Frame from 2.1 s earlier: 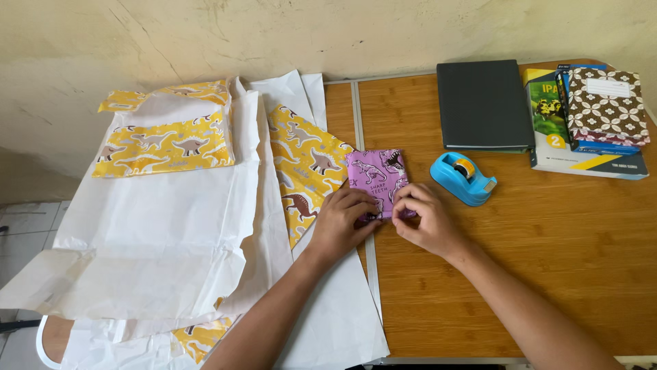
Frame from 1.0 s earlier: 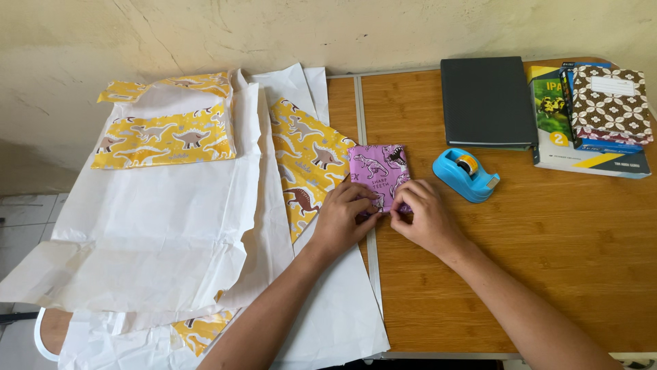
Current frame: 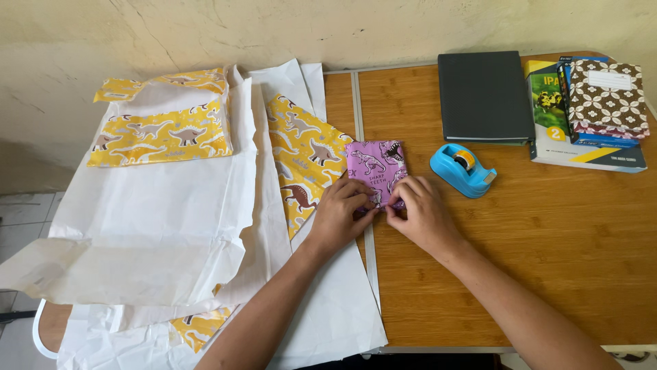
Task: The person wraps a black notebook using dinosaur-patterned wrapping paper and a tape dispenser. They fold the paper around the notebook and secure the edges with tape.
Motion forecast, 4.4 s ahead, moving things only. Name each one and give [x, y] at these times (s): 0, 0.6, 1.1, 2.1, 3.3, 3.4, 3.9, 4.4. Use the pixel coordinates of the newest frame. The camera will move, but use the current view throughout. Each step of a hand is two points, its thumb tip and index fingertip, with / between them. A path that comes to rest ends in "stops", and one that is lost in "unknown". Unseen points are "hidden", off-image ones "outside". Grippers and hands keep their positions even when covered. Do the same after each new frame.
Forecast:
left hand: [373, 213]/[367, 208] [374, 213]/[367, 209] [373, 213]/[367, 208] [372, 214]/[367, 208] [369, 213]/[372, 203] [366, 210]/[373, 200] [347, 192]/[348, 173] [345, 195]/[357, 171]
right hand: [388, 209]/[395, 202] [383, 213]/[393, 194] [391, 206]/[394, 196] [393, 210]/[382, 207] [393, 205]/[386, 191] [395, 204]/[389, 191] [394, 198]/[405, 159] [400, 194]/[406, 160]

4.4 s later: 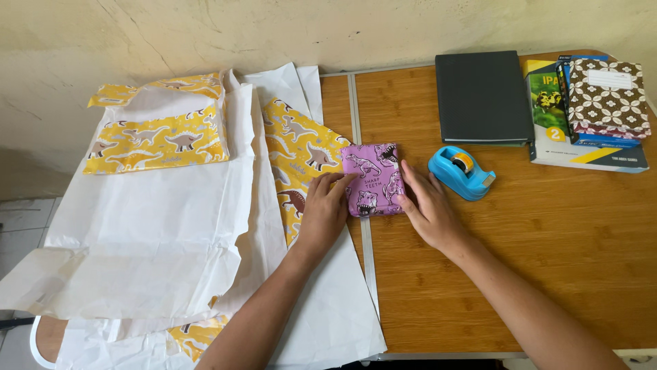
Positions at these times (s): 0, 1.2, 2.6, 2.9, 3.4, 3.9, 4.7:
purple dinosaur-wrapped package: [374, 180] [400, 199] [400, 184] [385, 206] [378, 201] [381, 199] [449, 192]
left hand: [343, 197]/[354, 173] [361, 204]/[366, 188] [360, 202]/[359, 186] [349, 203]/[340, 156] [355, 199]/[333, 155] [360, 202]/[341, 159] [385, 204]/[375, 151]
right hand: [399, 196]/[404, 162] [402, 205]/[407, 192] [408, 196]/[407, 180] [389, 229]/[389, 215] [388, 215]/[403, 175] [389, 207]/[396, 168] [457, 201]/[466, 156]

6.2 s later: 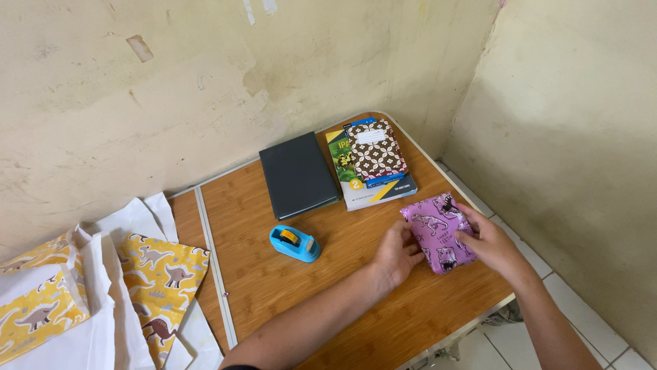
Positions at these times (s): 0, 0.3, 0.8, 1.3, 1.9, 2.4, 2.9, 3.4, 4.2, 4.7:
purple dinosaur-wrapped package: [439, 232] [431, 236] [434, 246] stops
yellow dinosaur wrapping paper sheet: [36, 293] [36, 293] [36, 293] [36, 293] [44, 291] [54, 296] [175, 265] [248, 258] [246, 266] [251, 264]
left hand: [410, 221]/[420, 223] [400, 219]/[409, 219] [256, 235]/[256, 215] outside outside outside outside outside/[57, 367] [183, 318]/[179, 292] [183, 314]/[176, 288]
right hand: [455, 234]/[455, 207] [450, 228]/[457, 198] [353, 229]/[354, 199] [152, 272]/[149, 240] [61, 295]/[84, 250] [104, 284]/[108, 254] [211, 255]/[206, 235] [301, 253]/[291, 232] [296, 285]/[289, 261] [294, 288]/[288, 259]

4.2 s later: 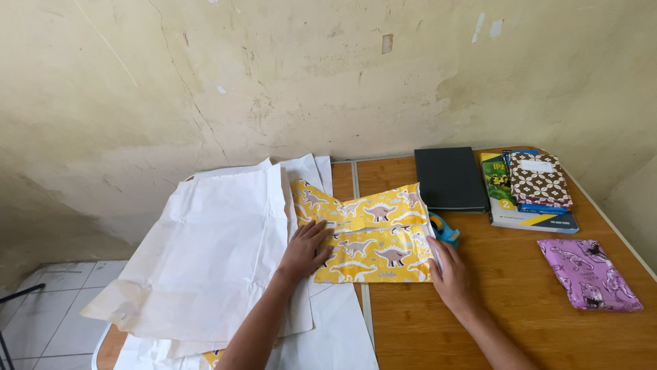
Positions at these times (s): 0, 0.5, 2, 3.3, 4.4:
yellow dinosaur wrapping paper sheet: [374, 236] [379, 236] [371, 250] [384, 250] [385, 254]
left hand: [331, 249]/[331, 231] [331, 247]/[329, 227] [324, 250]/[317, 221] [325, 251]/[323, 233] [328, 252]/[326, 236]
right hand: [429, 259]/[429, 238] [427, 261]/[430, 236] [429, 272]/[423, 262] [402, 256]/[336, 262] [367, 311]/[370, 291]

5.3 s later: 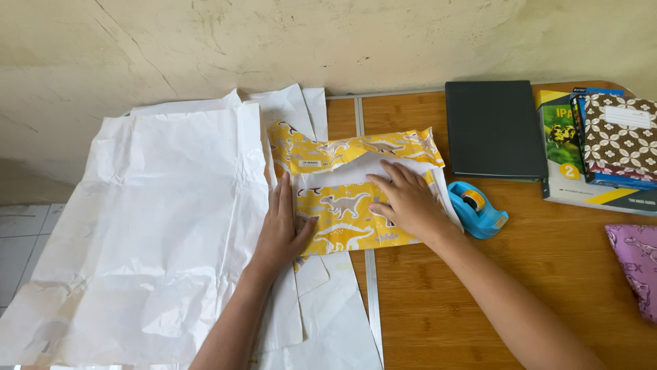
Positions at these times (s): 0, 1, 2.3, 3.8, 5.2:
yellow dinosaur wrapping paper sheet: [364, 195] [375, 232] [372, 246] [386, 252] [387, 243]
black notebook: [494, 129] [494, 129] [494, 129] [494, 129] [533, 77]
left hand: [314, 218]/[288, 174] [320, 235]/[296, 180] [333, 269]/[317, 190] [380, 219]/[369, 175] [382, 215]/[370, 171]
right hand: [371, 209]/[371, 178] [461, 209]/[477, 167] [392, 257]/[390, 211] [409, 228]/[407, 200] [575, 103]/[599, 71]

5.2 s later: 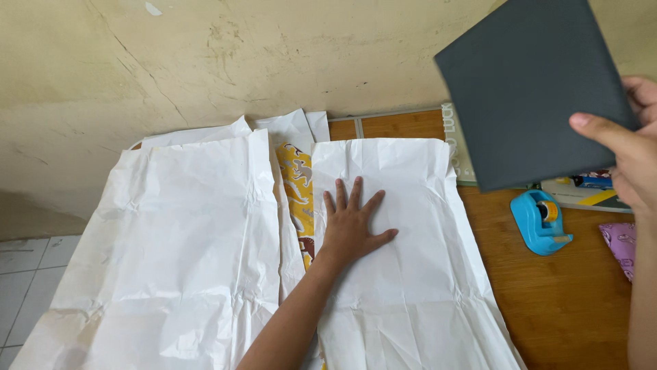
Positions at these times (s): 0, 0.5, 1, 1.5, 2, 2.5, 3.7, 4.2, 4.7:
black notebook: [536, 95] [412, 180] [395, 231] [392, 235] [399, 235] [426, 224] [399, 228] [392, 232] [392, 230]
left hand: [396, 233]/[380, 190] [362, 201]/[352, 174] [361, 206]/[359, 182] [359, 204]/[354, 188] [358, 236]/[369, 213] [406, 247]/[404, 202] [392, 227]/[376, 187] [371, 214]/[366, 183] [346, 206]/[354, 186]
right hand: [579, 117]/[600, 86] [436, 220]/[438, 193] [389, 265]/[390, 230] [405, 238]/[410, 204] [412, 230]/[408, 204] [443, 241]/[430, 232] [437, 236]/[418, 201] [436, 227]/[430, 190] [418, 227]/[427, 192]

